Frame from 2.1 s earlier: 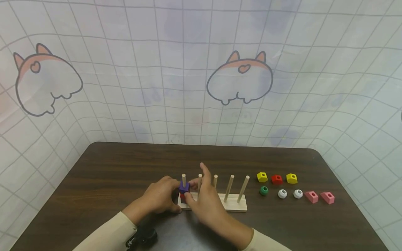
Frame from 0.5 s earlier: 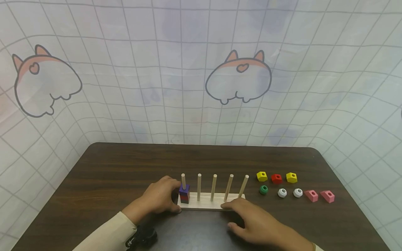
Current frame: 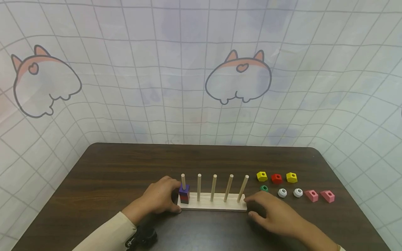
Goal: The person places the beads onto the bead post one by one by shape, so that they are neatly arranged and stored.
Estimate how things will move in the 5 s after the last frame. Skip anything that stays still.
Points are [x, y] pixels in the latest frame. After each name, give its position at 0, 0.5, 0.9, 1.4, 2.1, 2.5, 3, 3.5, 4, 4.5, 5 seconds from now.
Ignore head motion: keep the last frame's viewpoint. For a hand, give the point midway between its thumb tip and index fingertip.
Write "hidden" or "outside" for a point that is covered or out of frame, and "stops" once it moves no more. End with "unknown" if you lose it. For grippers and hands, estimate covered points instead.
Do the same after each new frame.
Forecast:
green round bead: [264, 188] [264, 188] [263, 189] [261, 185] [258, 171] [254, 166] [246, 164] [232, 167] [220, 169] [210, 171] [202, 171]
right hand: [245, 204] [258, 188] [259, 186] [258, 183] [255, 171] [251, 166] [243, 164] [231, 167] [219, 169] [209, 171] [201, 172]

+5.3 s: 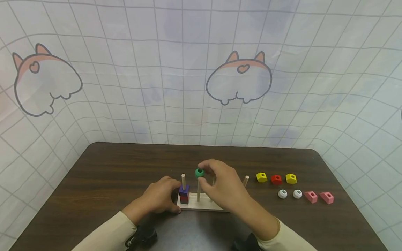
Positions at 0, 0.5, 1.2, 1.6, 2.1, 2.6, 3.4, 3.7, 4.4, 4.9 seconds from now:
green round bead: [199, 173] [199, 179] [199, 187] [198, 193] [199, 195] [199, 199] stops
right hand: [199, 173] [199, 177] [206, 174] [204, 180] [203, 182] [204, 185] [217, 206] [227, 208] [259, 198] [273, 190]

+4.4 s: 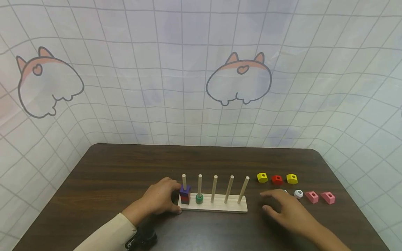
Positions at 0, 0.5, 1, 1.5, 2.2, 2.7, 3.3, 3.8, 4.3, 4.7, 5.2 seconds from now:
white round bead: [284, 192] [284, 192] [280, 193] [277, 193] [270, 186] [266, 181] [261, 175] [253, 170] [244, 168] [235, 170] [225, 172]
right hand: [259, 198] [273, 190] [273, 190] [271, 189] [266, 184] [261, 178] [256, 172] [251, 168] [241, 168] [233, 169] [224, 170]

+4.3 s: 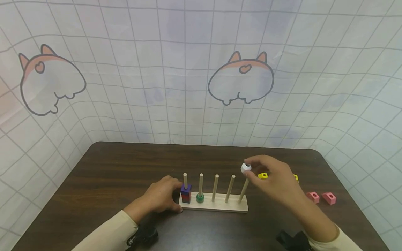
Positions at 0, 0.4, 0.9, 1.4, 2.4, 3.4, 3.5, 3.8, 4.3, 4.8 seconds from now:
white round bead: [246, 168] [236, 170] [227, 171] [216, 171] [200, 173] [200, 190] [200, 190] [200, 193] stops
right hand: [243, 168] [235, 169] [225, 170] [214, 171] [199, 172] [208, 175] [208, 176] [206, 178] [210, 194] [225, 206]

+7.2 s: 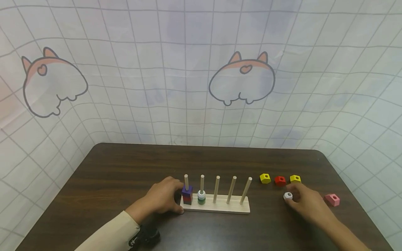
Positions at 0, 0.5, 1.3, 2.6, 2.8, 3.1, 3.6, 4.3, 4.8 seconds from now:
white round bead: [288, 197] [275, 191] [266, 177] [244, 171] [238, 171] [232, 171] [221, 172] [207, 172] [203, 174]
right hand: [282, 191] [270, 189] [262, 176] [240, 171] [235, 171] [229, 171] [218, 172] [205, 172] [200, 173]

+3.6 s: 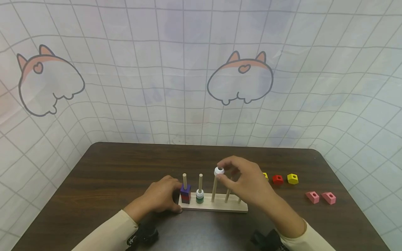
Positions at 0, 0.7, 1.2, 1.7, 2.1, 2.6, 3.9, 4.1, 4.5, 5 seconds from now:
white round bead: [219, 172] [205, 171] [201, 173] [200, 182] [200, 188] stops
right hand: [217, 172] [203, 171] [199, 172] [200, 174] [205, 174] [211, 190] [253, 186] [256, 179] [257, 173] [254, 174]

